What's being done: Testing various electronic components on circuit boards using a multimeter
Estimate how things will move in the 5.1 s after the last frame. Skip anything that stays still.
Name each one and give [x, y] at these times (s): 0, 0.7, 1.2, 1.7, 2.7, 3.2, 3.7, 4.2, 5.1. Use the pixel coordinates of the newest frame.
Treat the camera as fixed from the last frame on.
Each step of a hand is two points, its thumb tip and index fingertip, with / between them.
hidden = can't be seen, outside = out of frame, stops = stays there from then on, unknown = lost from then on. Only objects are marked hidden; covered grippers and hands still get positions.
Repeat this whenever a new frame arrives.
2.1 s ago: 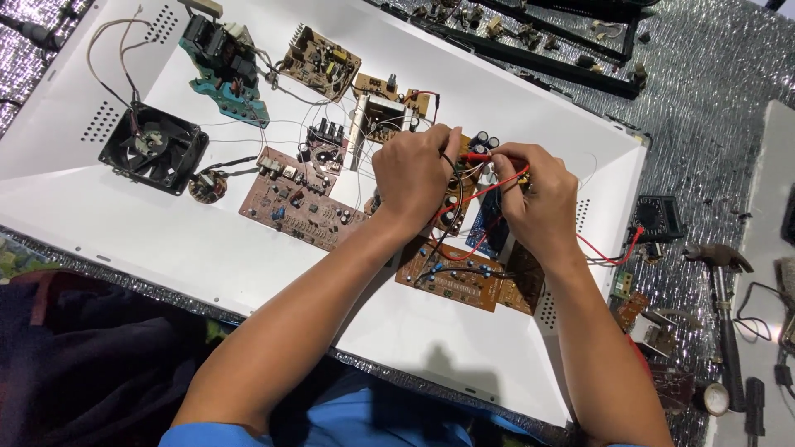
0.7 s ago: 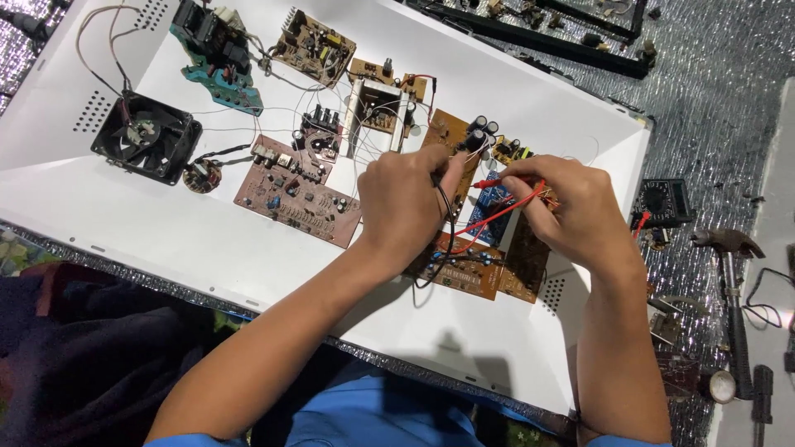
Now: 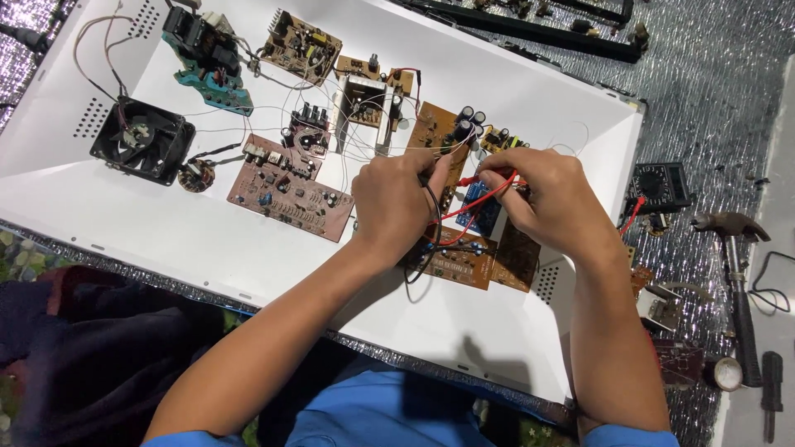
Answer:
red multimeter probe with lead: [481, 179] [488, 165] [479, 163] [460, 176] [452, 183] [447, 184] [448, 182] [447, 182] [466, 169]
black multimeter probe with lead: [425, 181] [415, 179] [395, 174] [401, 177] [406, 182] [405, 179] stops
left hand: [445, 155]/[433, 185] [440, 152]/[432, 184] [420, 144]/[413, 179] [422, 151]/[411, 183] [408, 161]/[407, 191] stops
right hand: [480, 175]/[478, 167] [485, 165]/[481, 154] [484, 162]/[478, 153] [465, 174]/[457, 169] [453, 186]/[446, 176] [450, 185]/[445, 176] [435, 176]/[432, 171] [436, 176]/[432, 173] [459, 166]/[455, 163]

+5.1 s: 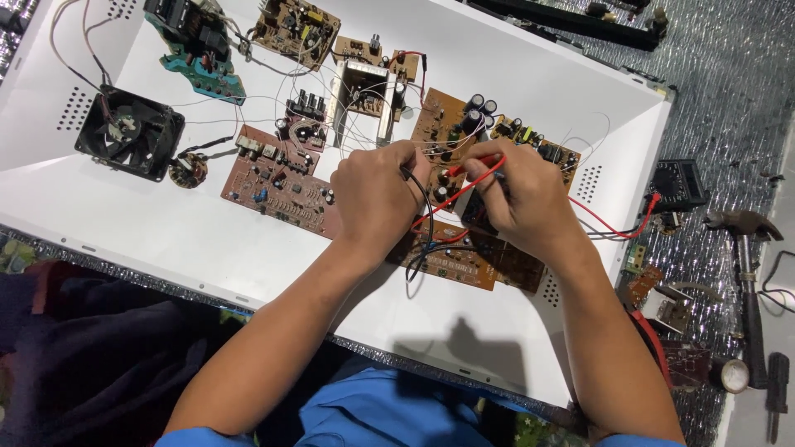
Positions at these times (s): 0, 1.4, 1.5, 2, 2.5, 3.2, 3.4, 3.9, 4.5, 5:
red multimeter probe with lead: [475, 165] [492, 166] [492, 167] [510, 151] [474, 188] [467, 192] [466, 193] [464, 193] [487, 187] [609, 209]
black multimeter probe with lead: [406, 171] [407, 177] [408, 176] [402, 184] [407, 209] [402, 200] [409, 200] [408, 201] [417, 215] [439, 226]
left hand: [413, 152]/[410, 184] [426, 140]/[421, 178] [425, 139]/[421, 180] [443, 141]/[431, 188] [426, 172]/[414, 214] [426, 166]/[415, 200] [430, 169]/[420, 201] [424, 168]/[418, 200] [445, 178]/[437, 213] [475, 199]/[450, 238]
right hand: [467, 162]/[463, 158] [484, 160]/[480, 160] [484, 161]/[480, 161] [514, 142]/[503, 147] [464, 183]/[457, 181] [455, 193]/[450, 187] [454, 191]/[449, 186] [453, 190]/[450, 186] [487, 183]/[478, 177] [609, 215]/[598, 206]

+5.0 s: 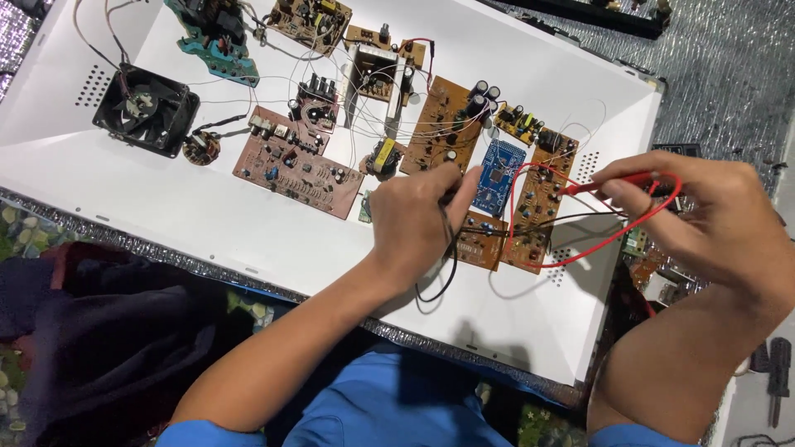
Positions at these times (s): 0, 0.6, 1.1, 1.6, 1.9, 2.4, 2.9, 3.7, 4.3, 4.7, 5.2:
red multimeter probe with lead: [611, 184] [777, 107] [721, 98] [586, 119] [551, 125] [539, 122] [542, 120] [570, 109] [582, 113] stops
black multimeter probe with lead: [446, 199] [468, 166] [464, 158] [485, 115] [481, 111] [493, 114] stops
left hand: [481, 172]/[456, 211] [494, 143]/[480, 172] [501, 129]/[492, 139] [514, 80]/[496, 112] [500, 83]/[492, 112] [505, 83]/[498, 109] [504, 93]/[500, 109] [514, 87]/[494, 118] [519, 91]/[497, 121] [518, 93]/[497, 122] [521, 86]/[498, 116]
right hand: [611, 189]/[601, 181] [791, 126]/[775, 116] [767, 93]/[738, 89] [599, 114]/[588, 108] [558, 124]/[551, 119] [547, 118]/[541, 115] [551, 114]/[544, 113] [581, 103]/[572, 105] [592, 99]/[584, 105] [588, 102]/[583, 108] [586, 102]/[579, 109]

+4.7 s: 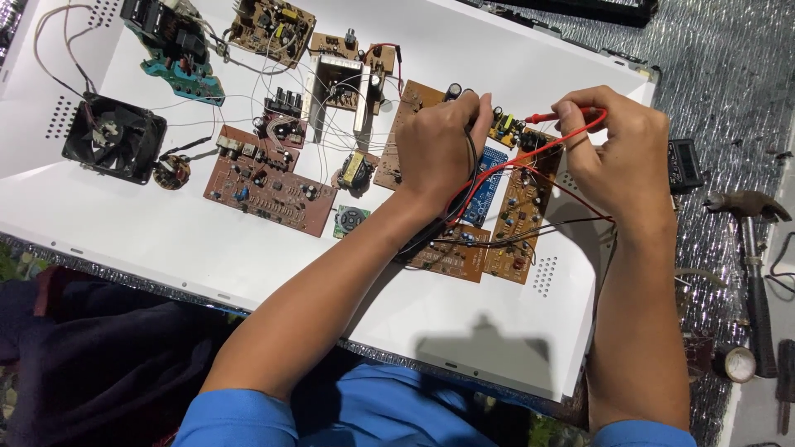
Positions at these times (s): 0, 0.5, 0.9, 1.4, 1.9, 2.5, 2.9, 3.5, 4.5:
red multimeter probe with lead: [558, 115] [555, 116] [553, 117] [552, 118] [554, 117] [553, 117] [553, 118] [553, 118] [535, 115]
black multimeter probe with lead: [468, 129] [468, 124] [506, 118] [509, 116] [517, 124] [514, 120] [512, 122] [512, 120] [495, 107]
left hand: [489, 98]/[470, 129] [491, 91]/[470, 124] [525, 83]/[502, 117] [525, 87]/[505, 116] [527, 93]/[513, 114] [526, 91]/[508, 113] [525, 92]/[507, 114] [526, 89]/[505, 117] [504, 76]/[491, 102]
right hand: [564, 104]/[560, 110] [561, 103]/[556, 111] [560, 104]/[556, 109] [556, 107]/[554, 113] [558, 105]/[555, 112] [558, 106]/[554, 115] [561, 104]/[555, 113] [560, 105]/[555, 115] [545, 103]/[539, 112]

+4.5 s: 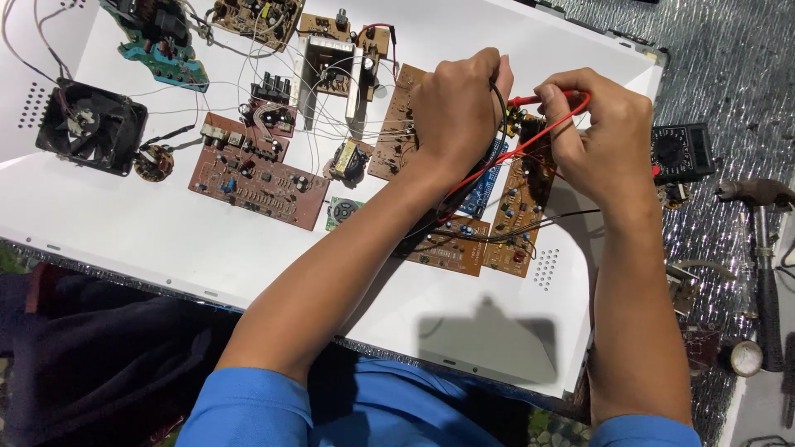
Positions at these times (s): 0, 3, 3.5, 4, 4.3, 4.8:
red multimeter probe with lead: [539, 99] outside [606, 224] [606, 193] [630, 188] [592, 200]
black multimeter probe with lead: [496, 91] [359, 276] [482, 214] [547, 199] [516, 193] [516, 199]
left hand: [506, 57]/[492, 86] [382, 237]/[386, 268] [526, 192]/[504, 227] [566, 188]/[551, 216] [545, 179]/[527, 216] [540, 189]/[527, 216]
right hand: [550, 86]/[543, 96] outside [608, 224]/[596, 216] [605, 195]/[600, 185] [647, 177]/[635, 174] [607, 176]/[599, 194]

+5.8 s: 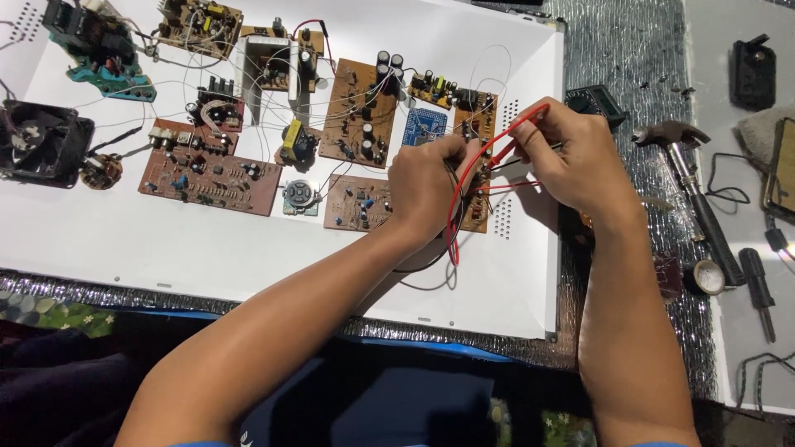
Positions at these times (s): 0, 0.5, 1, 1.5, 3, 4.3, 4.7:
right hand: [516, 123]/[511, 134] [526, 121]/[519, 135] [532, 127]/[528, 145] [524, 123]/[518, 137] [519, 131]/[514, 136] [510, 122]/[506, 133] [510, 119]/[508, 133]

